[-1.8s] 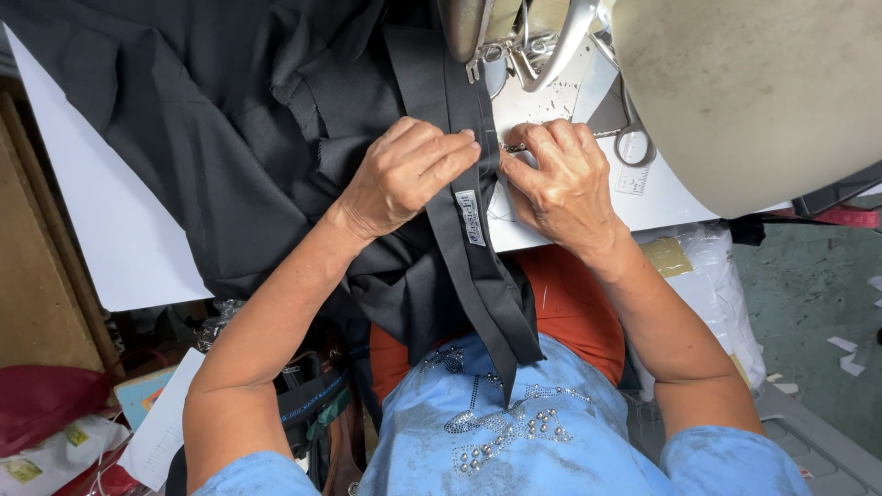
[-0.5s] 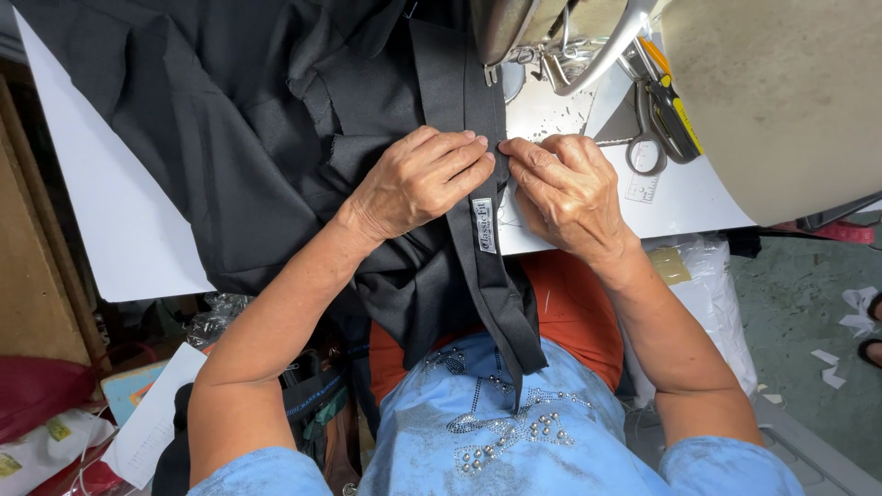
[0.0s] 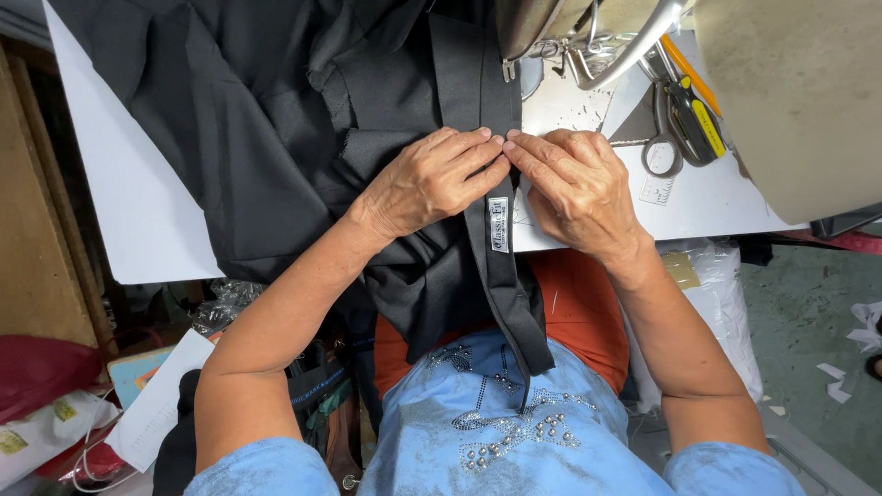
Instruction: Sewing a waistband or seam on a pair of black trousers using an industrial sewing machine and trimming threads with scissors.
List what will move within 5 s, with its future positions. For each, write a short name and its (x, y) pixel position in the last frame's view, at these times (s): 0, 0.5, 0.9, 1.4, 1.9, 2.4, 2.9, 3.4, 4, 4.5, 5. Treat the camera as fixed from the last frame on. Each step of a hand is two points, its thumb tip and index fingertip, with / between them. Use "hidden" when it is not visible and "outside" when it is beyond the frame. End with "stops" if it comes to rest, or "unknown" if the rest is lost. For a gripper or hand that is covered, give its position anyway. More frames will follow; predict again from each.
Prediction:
left hand: (498, 162)/(502, 160) (480, 164)/(474, 172) (480, 173)/(482, 174) (498, 174)/(487, 169) (493, 175)/(488, 172) (500, 165)/(493, 169) (501, 149)/(506, 156) (496, 147)/(480, 169) (500, 170)/(481, 158) (505, 162)/(492, 172) (495, 148)/(486, 177)
right hand: (541, 164)/(513, 152) (540, 166)/(507, 155) (540, 164)/(508, 153) (540, 163)/(510, 158) (542, 163)/(515, 159) (537, 164)/(517, 161) (538, 165)/(522, 166) (554, 162)/(532, 159) (543, 159)/(522, 153) (561, 141)/(528, 125) (551, 120)/(525, 97)

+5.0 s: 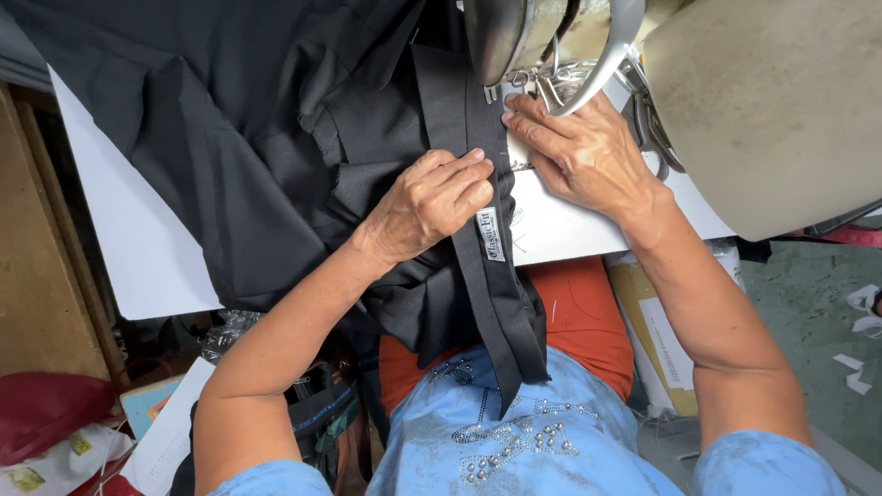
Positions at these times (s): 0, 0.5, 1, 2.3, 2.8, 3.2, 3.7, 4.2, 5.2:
black trousers: (343, 175) (342, 173) (343, 172) (338, 174) (332, 178) (336, 176) (337, 176) (340, 172) (339, 156)
left hand: (481, 166)/(473, 195) (482, 167)/(474, 194) (482, 168)/(474, 194) (482, 178)/(475, 195) (467, 178)/(471, 184) (489, 174)/(485, 142) (485, 180)/(484, 143) (485, 171)/(483, 134) (481, 145)/(480, 99)
right hand: (534, 135)/(507, 115) (526, 135)/(512, 130) (523, 136)/(506, 128) (521, 170)/(497, 162) (515, 167)/(500, 167) (513, 171)/(499, 167) (511, 172)/(497, 166) (516, 164)/(494, 154) (535, 134)/(494, 116)

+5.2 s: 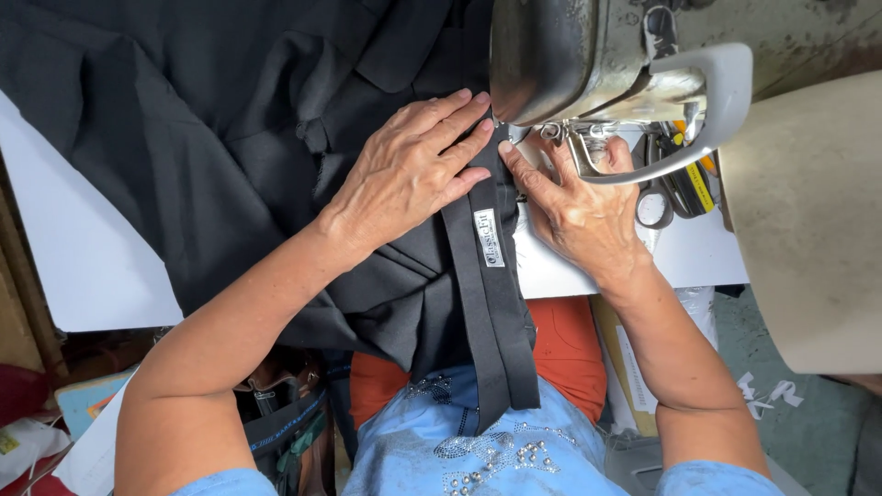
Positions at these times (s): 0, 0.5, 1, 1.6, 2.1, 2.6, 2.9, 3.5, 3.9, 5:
black trousers: (327, 169) (327, 157) (323, 154) (323, 155) (320, 173) (345, 176) (339, 175) (331, 174) (331, 168) (326, 150)
left hand: (484, 169)/(489, 122) (486, 155)/(489, 106) (484, 141)/(489, 94) (482, 141)/(489, 95) (356, 146)/(333, 89) (357, 47)/(343, 47) (449, 136)/(462, 145) (460, 152)/(457, 160) (472, 161)/(458, 166) (453, 160)/(474, 145)
right hand: (545, 167)/(503, 144) (539, 154)/(506, 122) (543, 154)/(508, 114) (550, 166)/(516, 120) (543, 355)/(523, 313) (497, 375)/(490, 341) (499, 375)/(490, 321) (494, 374)/(487, 342) (496, 386)/(493, 365) (527, 187)/(529, 165)

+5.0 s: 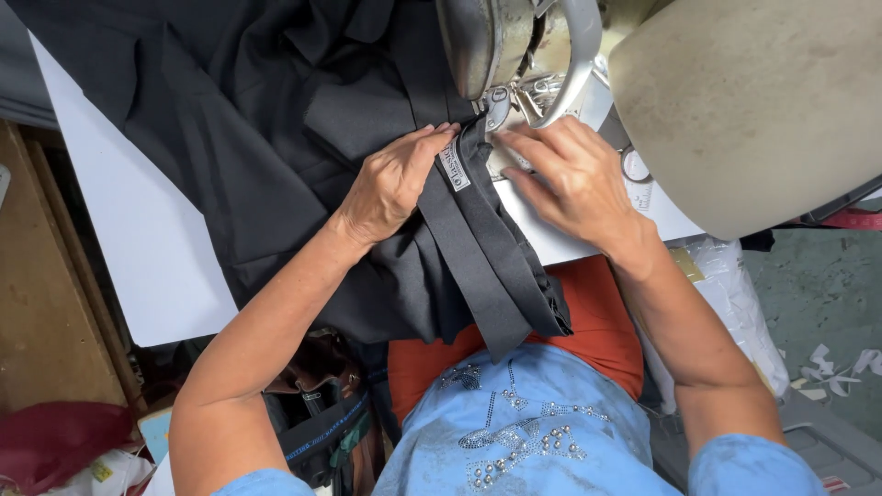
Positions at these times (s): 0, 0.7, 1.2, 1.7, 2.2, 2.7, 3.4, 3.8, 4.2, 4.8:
black trousers: (328, 157) (324, 164) (330, 166) (328, 167) (324, 172) (324, 171) (322, 177) (321, 180) (322, 174) (320, 169)
left hand: (436, 148)/(454, 134) (454, 148)/(469, 139) (458, 144)/(460, 144) (465, 145)/(460, 152) (461, 153)/(459, 156) (460, 153)/(460, 152) (459, 157)/(461, 151) (457, 153)/(459, 150) (457, 146)/(455, 145) (457, 136)/(454, 137)
right hand: (507, 162)/(505, 142) (503, 162)/(497, 167) (499, 156)/(496, 162) (501, 156)/(499, 165) (513, 144)/(483, 142) (507, 144)/(480, 140) (499, 151)/(477, 146) (493, 149)/(475, 142) (500, 141)/(478, 131) (501, 139)/(475, 122)

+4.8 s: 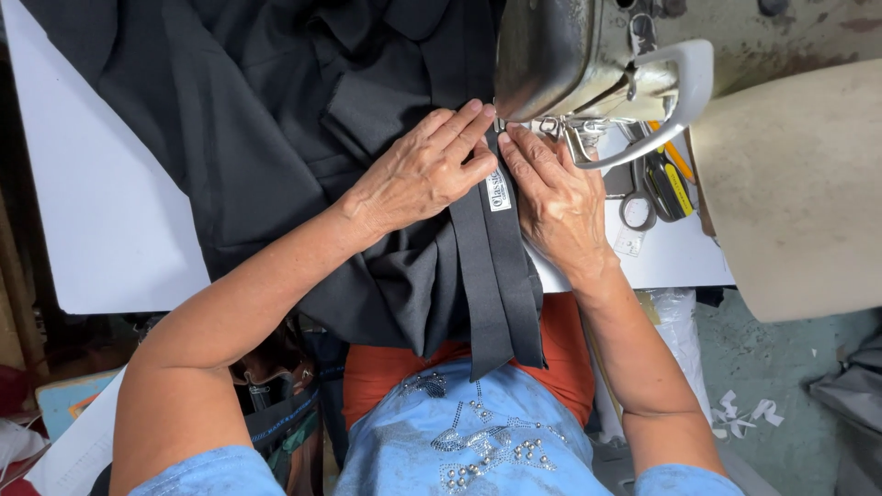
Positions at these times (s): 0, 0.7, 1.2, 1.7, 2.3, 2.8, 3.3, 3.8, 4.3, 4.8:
black trousers: (328, 156) (328, 153) (325, 151) (344, 159) (345, 160) (327, 115) (332, 124) (335, 144) (348, 141) (351, 180)
left hand: (481, 152)/(476, 152) (480, 152)/(482, 146) (462, 154)/(483, 143) (395, 124)/(331, 12) (369, 90)/(332, 6) (371, 99)/(329, 17) (357, 113)/(320, 21) (439, 187)/(475, 133) (463, 202)/(488, 163) (455, 162)/(474, 155)
right hand: (521, 164)/(499, 141) (513, 168)/(499, 150) (514, 169)/(502, 153) (528, 159)/(504, 146) (527, 163)/(502, 149) (512, 169)/(494, 155) (519, 173)/(499, 161) (525, 178)/(507, 163) (524, 174)/(505, 161) (513, 167)/(500, 153)

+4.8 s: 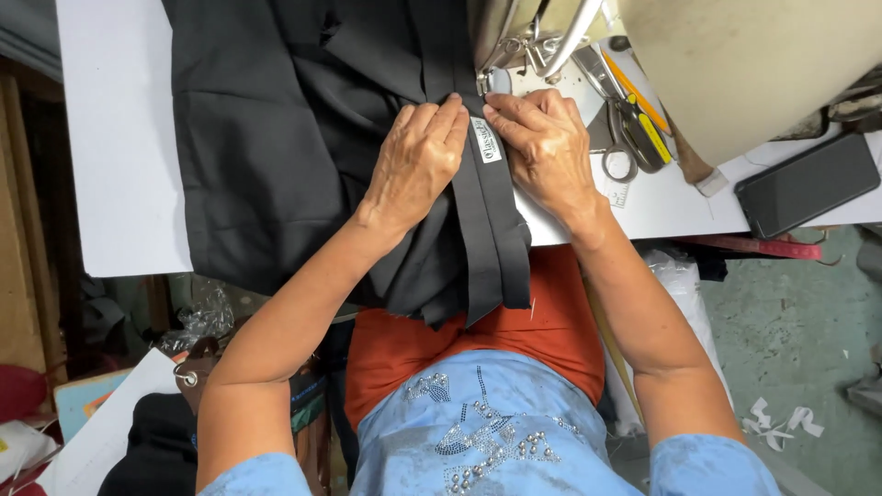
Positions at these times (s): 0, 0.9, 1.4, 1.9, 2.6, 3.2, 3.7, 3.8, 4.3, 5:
left hand: (442, 119)/(458, 109) (462, 113)/(462, 129) (464, 120)/(472, 125) (452, 123)/(475, 121) (435, 137)/(464, 127) (428, 173)/(413, 146) (425, 135)/(437, 136) (442, 123)/(461, 120) (470, 136)/(472, 105) (476, 145)/(475, 116)
right hand: (495, 120)/(482, 107) (510, 119)/(485, 104) (507, 143)/(512, 135) (505, 128)/(500, 137) (498, 143)/(498, 152) (498, 144)/(495, 155) (497, 139)/(496, 149) (497, 140)/(495, 147) (500, 145)/(496, 149) (501, 149)/(491, 155)

